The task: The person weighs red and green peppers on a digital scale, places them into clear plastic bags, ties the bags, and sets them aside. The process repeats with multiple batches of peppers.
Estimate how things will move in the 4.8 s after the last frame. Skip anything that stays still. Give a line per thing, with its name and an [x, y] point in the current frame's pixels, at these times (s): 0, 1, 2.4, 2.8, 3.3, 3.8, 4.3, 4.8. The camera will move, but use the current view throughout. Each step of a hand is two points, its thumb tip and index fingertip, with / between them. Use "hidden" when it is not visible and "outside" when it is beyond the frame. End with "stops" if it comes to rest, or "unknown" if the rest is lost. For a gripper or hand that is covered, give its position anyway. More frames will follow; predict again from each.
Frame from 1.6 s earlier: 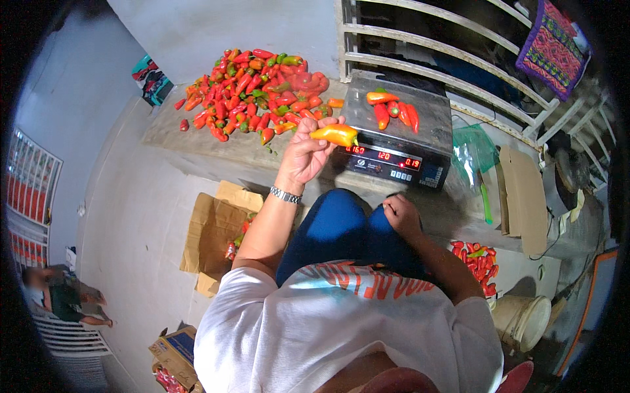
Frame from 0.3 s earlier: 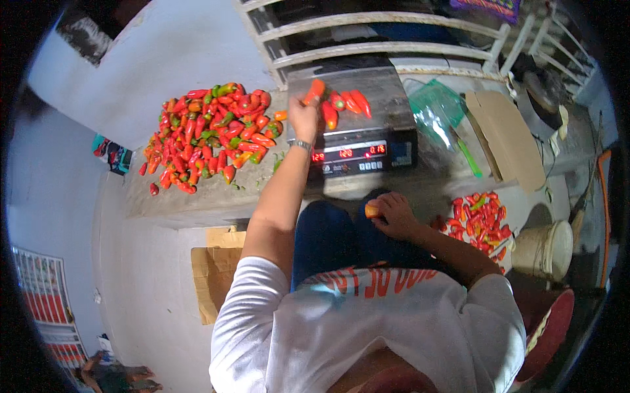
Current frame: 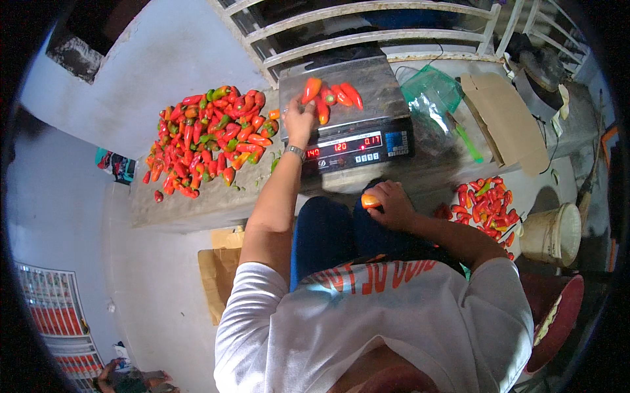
yellow-orange pepper: [371, 200] [371, 199] [346, 95] [348, 107] [335, 196] stops
small red pepper: [341, 95] [341, 95] [341, 95] [341, 95] [341, 95] [345, 88] [369, 73] [384, 127]
left hand: [313, 101]/[303, 95] [311, 101]/[300, 91] [317, 89]/[312, 83] [317, 88]/[310, 84] [338, 182]/[342, 181] [338, 184]/[347, 185] [340, 184]/[349, 185] [324, 174]/[343, 190]
right hand: [373, 211]/[371, 193] [375, 208]/[370, 191] [350, 107]/[352, 84] [353, 113]/[356, 90] [345, 143]/[334, 130] [346, 93]/[351, 84] [372, 70]/[367, 74] [392, 127]/[382, 132]

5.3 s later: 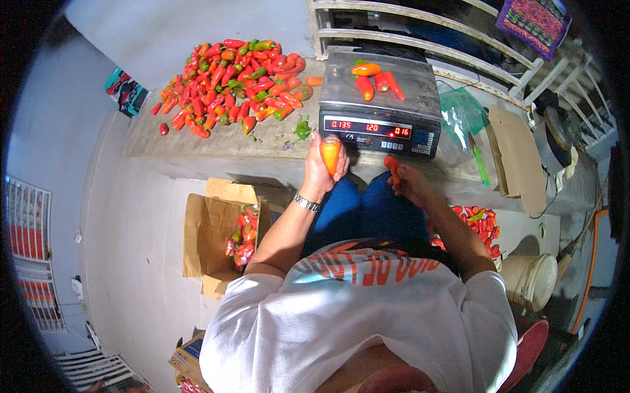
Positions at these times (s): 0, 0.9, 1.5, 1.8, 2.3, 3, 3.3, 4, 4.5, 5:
yellow-orange pepper: [330, 154] [335, 166] [241, 103] [237, 83] stops
small red pepper: [393, 169] [351, 175] [254, 112] [243, 113] hidden hidden hidden hidden hidden hidden
large red pepper: hidden hidden hidden hidden hidden [272, 53] [313, 70] [370, 71] [370, 77] [370, 76]
left hand: [312, 131]/[338, 153] [320, 153]/[343, 158] [226, 98]/[243, 96] [231, 84]/[229, 83] [230, 75]/[225, 68] [261, 58]/[257, 51] [303, 74]/[296, 60] [370, 83]/[362, 65] [364, 90]/[356, 68] [362, 89]/[354, 70]
right hand: [399, 166]/[390, 166] [365, 180]/[359, 167] [383, 199]/[381, 187] [385, 197]/[383, 185] [385, 198]/[384, 187] [384, 194]/[383, 184] [382, 190]/[382, 183] stops

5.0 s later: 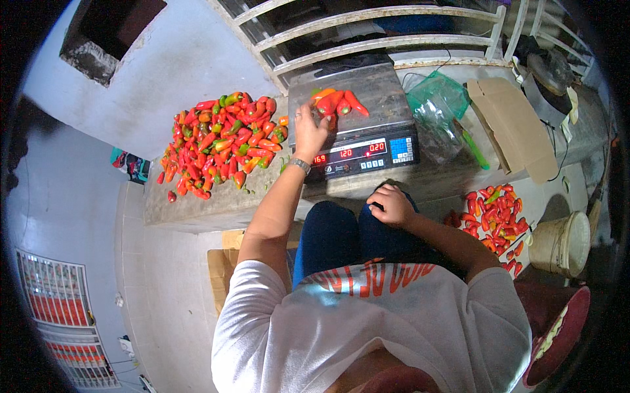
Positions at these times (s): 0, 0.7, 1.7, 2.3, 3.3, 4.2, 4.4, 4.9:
clear plastic bag: hidden [436, 131] [446, 28] [381, 106] [276, 150] [238, 189] [259, 190] [311, 203]
left hand: [326, 118]/[312, 102] [343, 208]/[342, 197] [348, 204]/[348, 198] [358, 143]/[335, 113] [256, 154]/[259, 152] [193, 206]/[187, 201] [210, 212]/[205, 202] [260, 218]/[263, 206]
right hand: [373, 208]/[372, 204] [423, 157]/[425, 156] [449, 25]/[449, 25] [377, 91]/[375, 94] [473, 109]/[481, 109] [338, 155]/[338, 152] [347, 143]/[345, 141] [382, 121]/[381, 122]

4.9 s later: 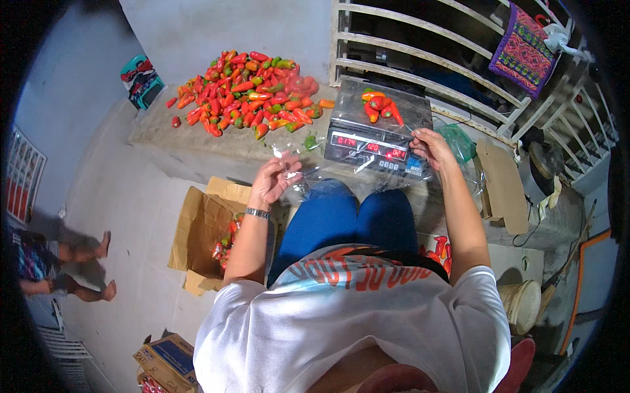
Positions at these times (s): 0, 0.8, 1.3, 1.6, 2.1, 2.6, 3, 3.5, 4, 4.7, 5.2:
large red pepper: [379, 102] [379, 102] [379, 102] [379, 102] [379, 102] [391, 111] [402, 120] [347, 185] [360, 168] [301, 127] hidden
clear plastic bag: [340, 167] [383, 185] [378, 150] [362, 146] [328, 175] [315, 188] [331, 183] [348, 201] [358, 196] [367, 201] [366, 199]
left hand: [283, 164]/[289, 155] [374, 187]/[375, 158] [316, 159]/[321, 159] [289, 146]/[292, 152] [271, 127]/[278, 129] [266, 150]/[269, 156] [283, 147]/[284, 153] [336, 189]/[334, 196] [338, 190]/[330, 200] [348, 201]/[341, 207] [345, 204]/[339, 209]
right hand: [417, 132]/[414, 133] [381, 164]/[384, 166] [435, 101]/[431, 107] [426, 113]/[423, 118] [406, 109]/[408, 103] [380, 108]/[371, 97] [401, 100]/[399, 97] [343, 166]/[334, 175] [358, 151]/[352, 156] [301, 119]/[299, 118] [318, 82]/[316, 80]

